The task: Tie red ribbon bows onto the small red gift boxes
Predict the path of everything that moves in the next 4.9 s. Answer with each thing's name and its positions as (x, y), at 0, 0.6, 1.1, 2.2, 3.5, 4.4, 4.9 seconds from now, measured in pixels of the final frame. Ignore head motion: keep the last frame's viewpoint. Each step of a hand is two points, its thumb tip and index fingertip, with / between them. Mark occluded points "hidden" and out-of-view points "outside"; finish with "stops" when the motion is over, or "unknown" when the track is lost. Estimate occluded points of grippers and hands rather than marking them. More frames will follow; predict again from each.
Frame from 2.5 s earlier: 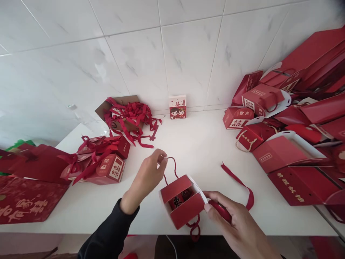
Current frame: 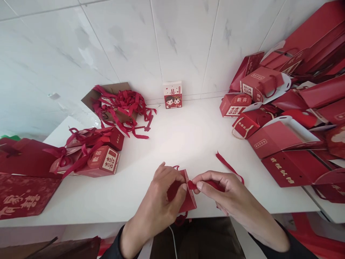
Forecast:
small red gift box with cord handles: (182, 193) (177, 196) (168, 198) (168, 194) (171, 196) (181, 195) (180, 196)
red satin ribbon: (217, 186) (229, 177) (227, 181) (181, 201) (221, 179) (177, 193) (179, 191)
left hand: (184, 184)/(187, 190) (160, 185)/(163, 195) (152, 200)/(147, 186) (153, 203)/(154, 209) (155, 188)/(158, 196) (129, 212)/(140, 213) (167, 193)/(164, 175)
right hand: (196, 180)/(191, 186) (175, 185)/(173, 190) (168, 184)/(168, 193) (156, 200)/(159, 203) (163, 184)/(165, 197) (214, 189)/(211, 185) (200, 190)/(199, 191)

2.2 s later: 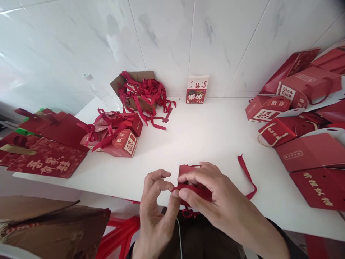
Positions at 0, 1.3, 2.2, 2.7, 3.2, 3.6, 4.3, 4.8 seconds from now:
small red gift box with cord handles: (189, 183) (188, 186) (197, 188) (199, 189) (203, 195) (207, 198) stops
red satin ribbon: (202, 193) (250, 180) (193, 185) (198, 183) (208, 186) (203, 183) (199, 174) (194, 174)
left hand: (172, 189)/(174, 195) (175, 176)/(176, 183) (145, 192)/(154, 196) (185, 183)/(184, 165) (194, 189)/(201, 187) (184, 181)/(195, 169) (194, 175)/(200, 168) (206, 177)/(204, 196)
right hand: (180, 186)/(181, 190) (183, 173)/(184, 186) (236, 189)/(230, 185) (223, 187)/(219, 187) (236, 186)/(229, 185) (228, 181)/(225, 184) (215, 175)/(213, 177) (204, 183)/(191, 158)

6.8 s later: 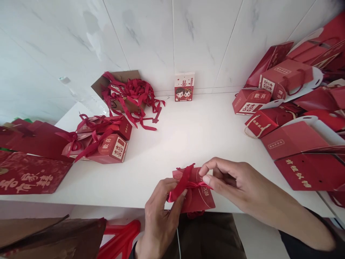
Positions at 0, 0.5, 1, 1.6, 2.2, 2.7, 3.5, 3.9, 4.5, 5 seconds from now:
small red gift box with cord handles: (194, 191) (198, 190) (203, 190) (205, 192) (207, 193) (205, 196) (207, 195) (207, 195) (204, 191) (205, 190)
red satin ribbon: (187, 183) (196, 184) (202, 188) (201, 187) (201, 187) (196, 179) (201, 168) (202, 186) stops
left hand: (180, 190)/(182, 188) (165, 181)/(171, 188) (173, 183)/(176, 197) (158, 175)/(167, 169) (184, 175)/(186, 175) (188, 175)/(183, 160) (193, 134)/(178, 105) (184, 165)/(179, 144) (199, 195)/(200, 176) (198, 188)/(206, 185)
right hand: (203, 176)/(203, 180) (219, 180)/(240, 193) (225, 177)/(239, 199) (228, 186)/(226, 189) (214, 181)/(211, 171) (207, 184)/(202, 179) (212, 164)/(203, 141) (222, 167)/(216, 150) (211, 183)/(209, 188) (211, 184)/(209, 189)

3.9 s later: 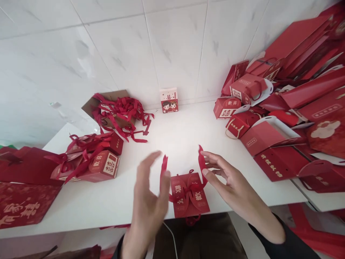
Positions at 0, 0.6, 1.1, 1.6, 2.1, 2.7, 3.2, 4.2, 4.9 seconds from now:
red satin ribbon: (189, 189) (190, 190) (193, 189) (193, 189) (191, 191) (190, 190) (191, 186) (190, 182) (189, 180)
left hand: (169, 171)/(164, 152) (189, 199)/(188, 180) (187, 192)/(193, 188) (188, 191)/(191, 190) (173, 197)/(175, 196) (161, 201)/(163, 201) (173, 189)/(176, 185) (181, 180)/(184, 187) (176, 178)/(184, 182)
right hand: (203, 168)/(199, 154) (198, 186)/(197, 191) (198, 186)/(197, 191) (200, 184)/(200, 191) (202, 182)/(202, 187) (204, 183)/(205, 188) (202, 178)/(197, 173) (200, 174)/(196, 167) (201, 178)/(192, 174)

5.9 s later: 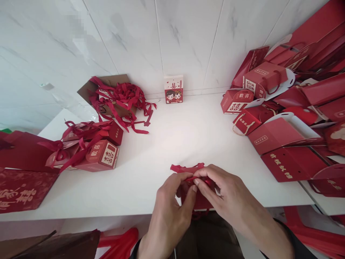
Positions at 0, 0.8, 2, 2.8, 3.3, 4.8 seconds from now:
small red gift box with cord handles: (197, 194) (196, 193) (199, 193) (199, 188) (199, 188) (203, 190)
red satin ribbon: (191, 177) (193, 178) (195, 172) (199, 181) (201, 191) (203, 178)
left hand: (191, 186)/(195, 179) (185, 179)/(185, 176) (196, 172)/(198, 176) (194, 172)/(198, 171) (196, 172)/(195, 177) (200, 174)/(202, 175)
right hand: (199, 178)/(194, 180) (203, 183)/(195, 179) (212, 198)/(195, 182) (216, 187)/(212, 196) (209, 182)/(204, 184) (208, 173)/(206, 182)

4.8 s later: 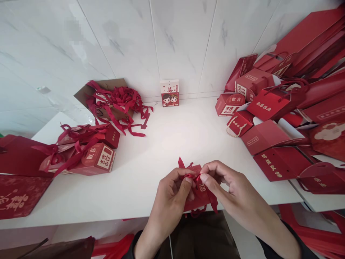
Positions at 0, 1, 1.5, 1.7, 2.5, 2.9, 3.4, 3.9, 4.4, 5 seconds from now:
left hand: (194, 175)/(197, 175) (193, 171)/(194, 174) (203, 184)/(210, 178) (199, 177)/(208, 181) (195, 171)/(203, 176) (195, 171)/(205, 178) (199, 174)/(205, 168) (195, 170)/(204, 170) (203, 181)/(200, 172) (200, 184)/(199, 186)
right hand: (201, 173)/(201, 182) (201, 179)/(198, 184) (200, 179)/(196, 183) (202, 177)/(195, 179) (202, 182)/(199, 184) (199, 177)/(194, 177) (200, 173)/(199, 175) (200, 177)/(201, 184) (203, 185)/(197, 171) (201, 176)/(200, 181)

